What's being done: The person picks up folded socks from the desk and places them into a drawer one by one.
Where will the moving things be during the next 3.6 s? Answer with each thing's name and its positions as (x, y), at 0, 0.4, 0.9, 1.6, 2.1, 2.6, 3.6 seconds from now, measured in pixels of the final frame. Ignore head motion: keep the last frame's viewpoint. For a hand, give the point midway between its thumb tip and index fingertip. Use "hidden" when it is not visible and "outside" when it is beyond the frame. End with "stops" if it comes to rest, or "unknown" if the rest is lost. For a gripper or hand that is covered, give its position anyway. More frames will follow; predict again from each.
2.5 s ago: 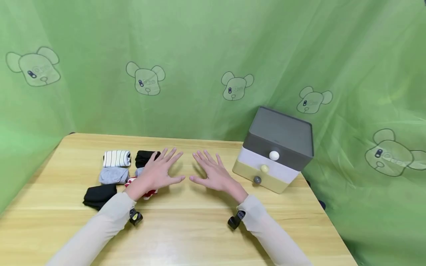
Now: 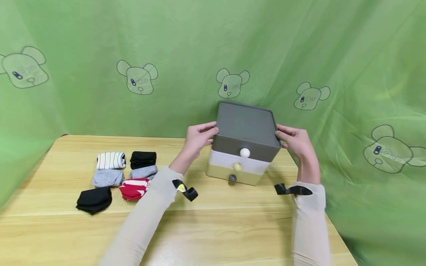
three-drawer storage box: (244, 143) (217, 140) (199, 138) stops
dark gray drawer with white knob: (245, 150) (217, 148) (200, 145) (198, 143) (198, 144) (199, 143) (201, 156)
white drawer with yellow knob: (239, 163) (212, 162) (195, 160) (192, 160) (200, 161) (200, 161) hidden
left hand: (227, 126) (197, 126) (179, 124) (177, 124) (199, 148) (209, 147) (212, 164)
right hand: (285, 129) (256, 123) (239, 119) stops

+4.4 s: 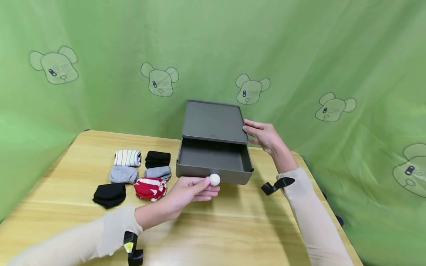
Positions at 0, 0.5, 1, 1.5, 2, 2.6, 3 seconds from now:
folded black socks: (158, 159) (158, 159) (158, 159) (158, 159) (160, 160) (162, 152) (167, 123)
left hand: (224, 181) (224, 192) (186, 139) (172, 147) (170, 157) (169, 151) (174, 123)

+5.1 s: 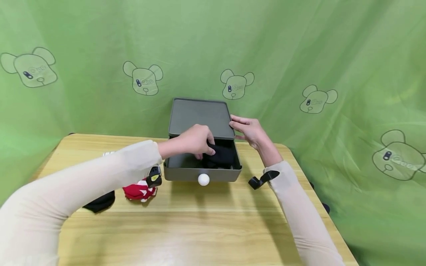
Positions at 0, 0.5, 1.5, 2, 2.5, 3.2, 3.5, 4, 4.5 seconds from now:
folded black socks: (100, 202) (100, 202) (100, 202) (100, 202) (97, 199) (94, 197) (93, 197) (87, 198) (86, 190)
left hand: (225, 152) (222, 149) (137, 158) unknown

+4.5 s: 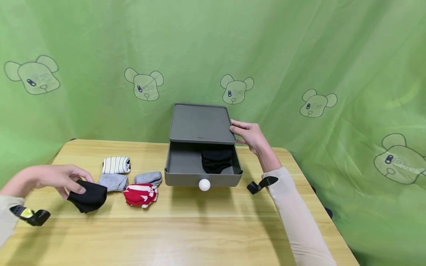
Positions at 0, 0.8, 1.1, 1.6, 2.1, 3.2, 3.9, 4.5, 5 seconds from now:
folded black socks: (88, 196) (141, 146) (162, 145) (180, 147) (186, 155) (188, 160) (184, 156) stops
left hand: (102, 188) (148, 140) (171, 138) (189, 141) (195, 149) (198, 154) (195, 148) (212, 205) (221, 193)

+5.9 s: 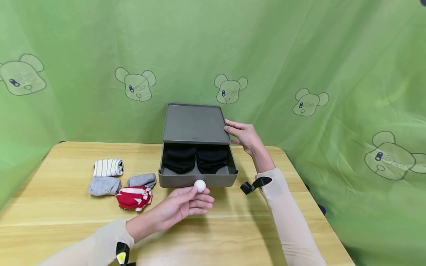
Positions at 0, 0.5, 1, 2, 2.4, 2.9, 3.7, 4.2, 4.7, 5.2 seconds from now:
dark gray drawer with white knob: (198, 172) (196, 164) (197, 155) (197, 149) stops
white drawer with yellow knob: hidden hidden (209, 165) (209, 165) (209, 165) (193, 164) (194, 165) (195, 171) (195, 176) (196, 182)
left hand: (214, 190) (212, 177) (212, 164) (211, 156) (206, 158) (202, 171) (205, 170) (206, 178) (206, 187) (207, 199)

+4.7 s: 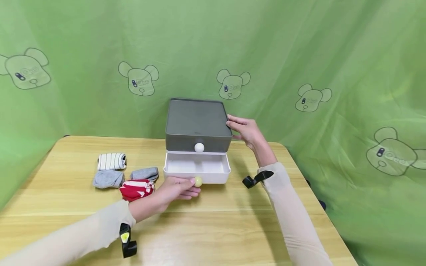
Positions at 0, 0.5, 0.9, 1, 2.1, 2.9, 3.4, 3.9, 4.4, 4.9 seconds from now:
red and white socks: (137, 190) (137, 190) (137, 190) (137, 190) (138, 191) (137, 198) (139, 174) (173, 161) (181, 172) (180, 171)
left hand: (208, 182) (209, 193) (209, 195) (208, 199) (153, 182) (152, 194) (156, 170) (187, 157) (194, 168) (195, 168)

